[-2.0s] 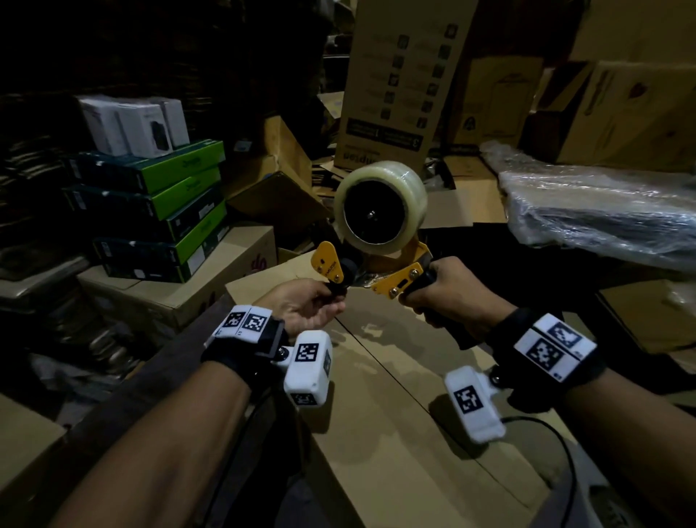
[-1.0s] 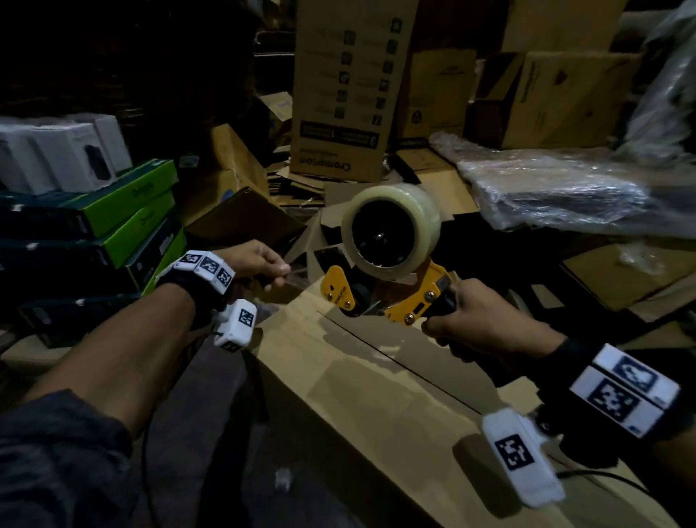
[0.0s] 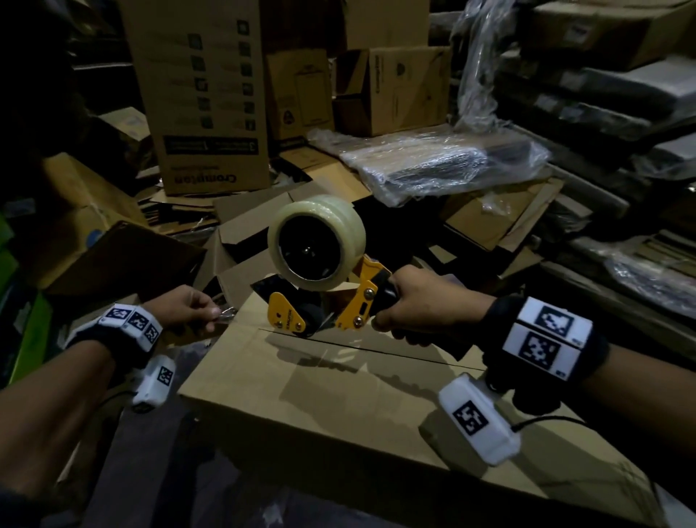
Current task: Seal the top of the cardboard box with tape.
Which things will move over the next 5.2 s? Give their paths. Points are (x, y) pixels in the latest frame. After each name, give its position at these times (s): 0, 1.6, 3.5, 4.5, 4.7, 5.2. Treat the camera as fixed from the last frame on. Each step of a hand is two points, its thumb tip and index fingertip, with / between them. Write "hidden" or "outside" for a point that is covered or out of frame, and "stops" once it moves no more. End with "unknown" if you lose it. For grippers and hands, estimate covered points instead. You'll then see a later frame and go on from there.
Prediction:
yellow tape dispenser with clear tape roll: (324, 279) (324, 289) (481, 300) (481, 320) (482, 318) (474, 319)
left hand: (216, 314)/(211, 326) (239, 326)/(229, 348) (242, 317)/(222, 328) (352, 363)/(316, 338) (307, 354)/(270, 342) (305, 345)/(267, 326)
right hand: (373, 320)/(377, 316) (368, 319)/(370, 310) (538, 340)/(545, 334) (538, 353)/(536, 346) (539, 357)/(545, 352) (529, 358)/(538, 352)

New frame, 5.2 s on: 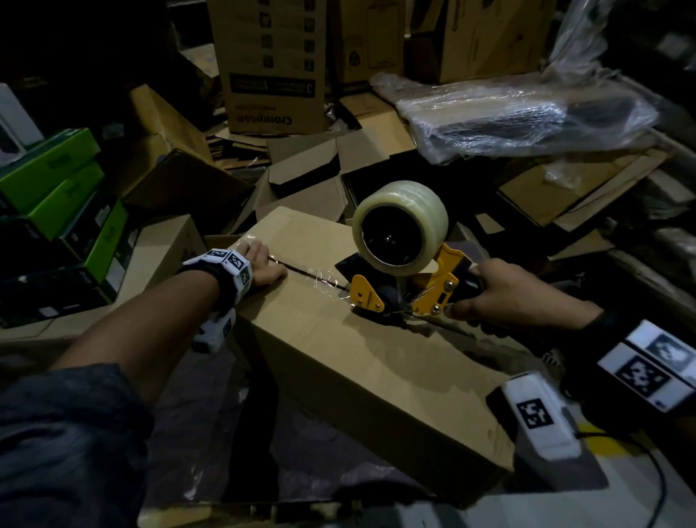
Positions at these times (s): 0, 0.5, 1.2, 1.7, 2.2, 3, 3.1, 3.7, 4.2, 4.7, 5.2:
yellow tape dispenser with clear tape roll: (405, 265) (412, 268) (472, 268) (464, 273) (460, 285) (452, 285) (453, 285) (455, 285) (467, 286) stops
left hand: (284, 270)/(261, 250) (318, 293)/(298, 263) (315, 300)/(294, 266) (294, 286)/(287, 278) (254, 242)/(246, 253) (272, 244)/(265, 248) (270, 246)/(263, 250) unknown
right hand: (447, 309)/(455, 305) (456, 315)/(464, 313) (518, 325)/(528, 322) (508, 327)/(521, 323) (510, 337)/(511, 332) (500, 333)/(507, 334) (501, 333)/(506, 333) (503, 336)/(511, 337) (510, 341)/(517, 339) (505, 347)/(512, 340) (505, 344)/(518, 340)

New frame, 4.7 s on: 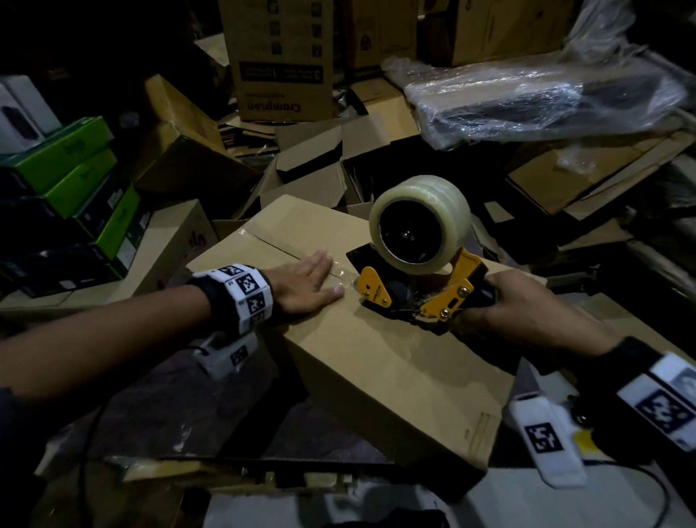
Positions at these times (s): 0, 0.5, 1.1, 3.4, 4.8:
yellow tape dispenser with clear tape roll: (419, 265) (421, 265) (420, 265) (404, 259) (427, 273)
left hand: (346, 293)/(332, 258) (369, 317)/(370, 282) (283, 255)/(254, 256) (291, 241)/(288, 237) (370, 315)/(367, 303)
right hand: (453, 319)/(460, 314) (453, 317)/(465, 313) (454, 322)/(464, 318) (438, 308)/(454, 308) (463, 321)/(475, 315)

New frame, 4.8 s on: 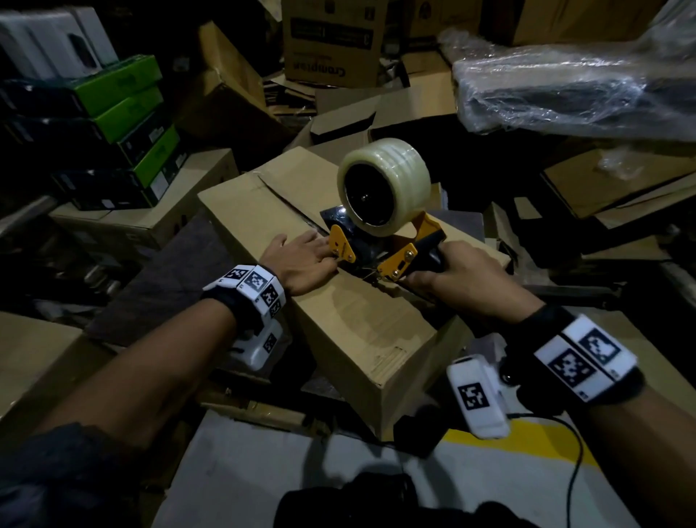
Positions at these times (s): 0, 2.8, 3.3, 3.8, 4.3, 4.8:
yellow tape dispenser with clear tape roll: (384, 224) (378, 194) (375, 199) stops
right hand: (408, 272)/(420, 269) (398, 242)/(401, 239) (392, 242)/(394, 239) stops

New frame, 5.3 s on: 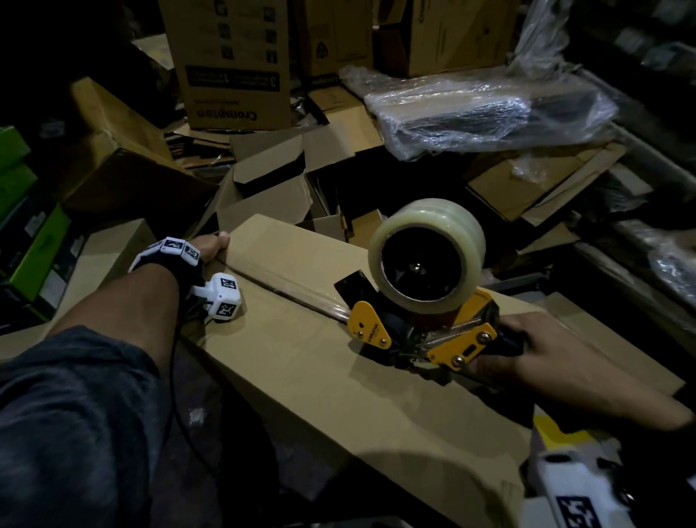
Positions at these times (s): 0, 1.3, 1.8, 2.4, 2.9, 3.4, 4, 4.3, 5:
yellow tape dispenser with clear tape roll: (424, 298) (545, 345) (525, 341) (564, 356) (566, 337) (553, 348) (669, 382) outside (618, 405)
long plain cardboard box: (364, 348) (364, 348) (362, 341) (505, 427) (481, 404) stops
left hand: (226, 232)/(216, 247) (227, 234)/(220, 252) (258, 240)/(243, 239) (547, 439)/(464, 385) (532, 410)/(454, 356) (533, 412)/(457, 381) (524, 401)/(459, 356) (527, 399)/(459, 348) (505, 422)/(494, 357)
right hand: (464, 360)/(470, 358) (602, 428)/(615, 434) (580, 417)/(590, 422) (591, 419)/(598, 422) (590, 400)/(589, 399) (586, 408)/(587, 409) outside outside (656, 481)/(667, 484)

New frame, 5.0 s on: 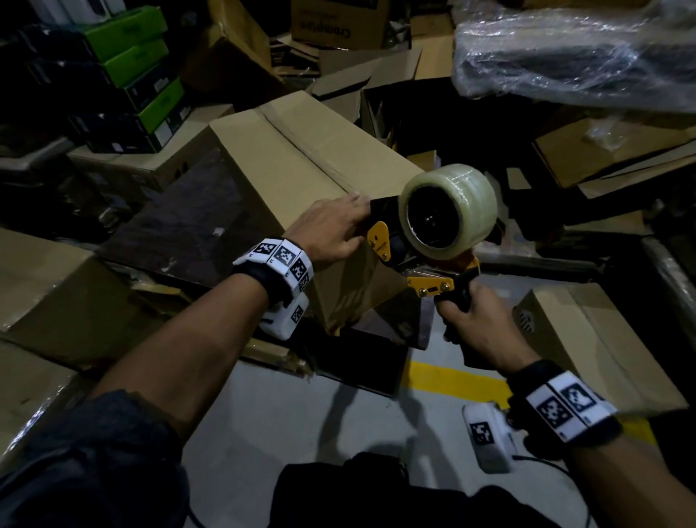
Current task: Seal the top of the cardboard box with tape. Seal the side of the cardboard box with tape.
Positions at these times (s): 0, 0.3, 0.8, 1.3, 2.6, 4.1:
yellow tape dispenser with clear tape roll: (437, 248) (440, 254) (432, 333) (446, 336) (404, 129) (403, 197)
long plain cardboard box: (324, 191) (324, 191) (324, 191) (324, 191) (302, 195) (307, 178)
left hand: (360, 239)/(373, 201) (355, 219)/(377, 200) (362, 221)/(380, 205) (389, 221)/(365, 191) (309, 196)/(309, 198) (313, 174)/(307, 149)
right hand: (441, 302)/(447, 306) (432, 306)/(438, 311) (421, 376)/(430, 389) (435, 379)/(443, 393) (373, 177)/(375, 182) (384, 219)/(395, 232)

